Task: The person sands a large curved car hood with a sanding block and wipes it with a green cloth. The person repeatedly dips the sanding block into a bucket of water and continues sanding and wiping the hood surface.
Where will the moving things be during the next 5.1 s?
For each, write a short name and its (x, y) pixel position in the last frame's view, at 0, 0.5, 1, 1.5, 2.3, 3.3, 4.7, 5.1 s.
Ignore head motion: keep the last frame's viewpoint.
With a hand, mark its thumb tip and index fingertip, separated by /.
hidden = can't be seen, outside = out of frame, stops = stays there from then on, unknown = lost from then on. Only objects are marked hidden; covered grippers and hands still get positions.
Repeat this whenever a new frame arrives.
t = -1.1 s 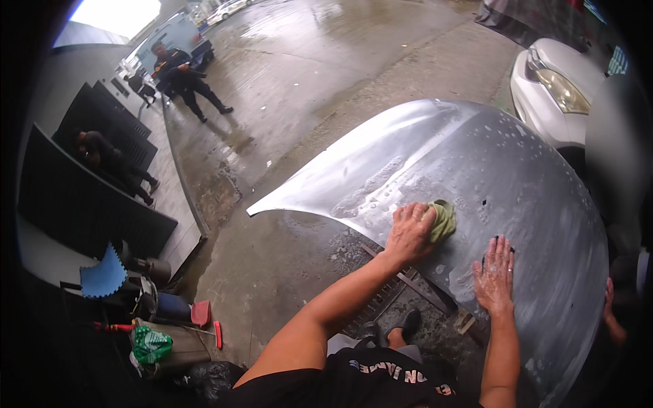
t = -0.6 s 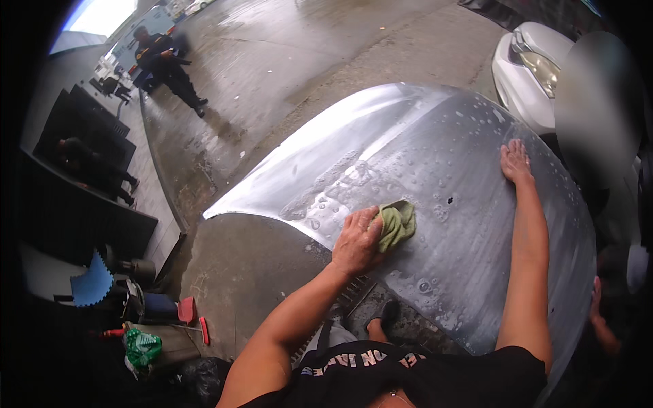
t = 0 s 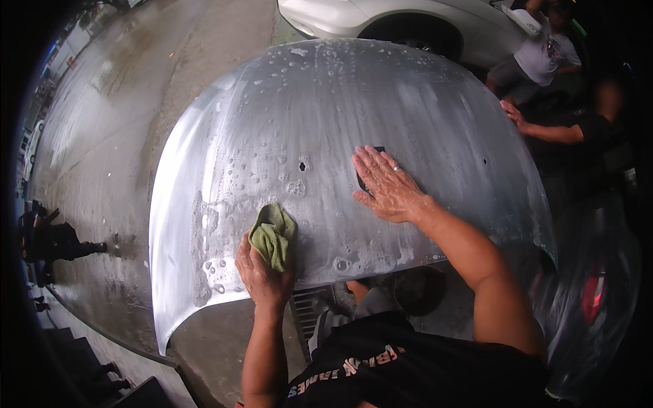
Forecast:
black sanding block: (371, 168) (373, 133) (379, 81) (406, 84) hidden (364, 155) (359, 108) (370, 81)
right hand: (356, 191)/(357, 154) (362, 151)/(365, 121) (370, 88)/(368, 75) (427, 72)/(400, 64) (364, 71)/(368, 58) (356, 178)/(351, 145) (348, 120)/(351, 98) (363, 98)/(358, 81)

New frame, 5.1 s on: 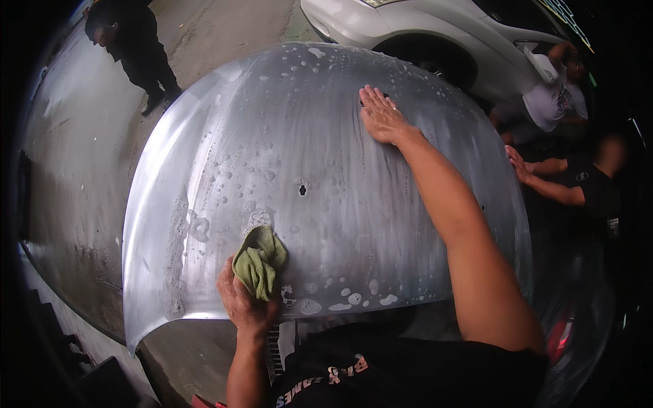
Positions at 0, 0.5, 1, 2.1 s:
black sanding block: (374, 103) (369, 119) (374, 109) (374, 103)
right hand: (364, 120)/(361, 100) (364, 129)/(359, 111) (366, 116)/(364, 99) (380, 124)/(365, 101)

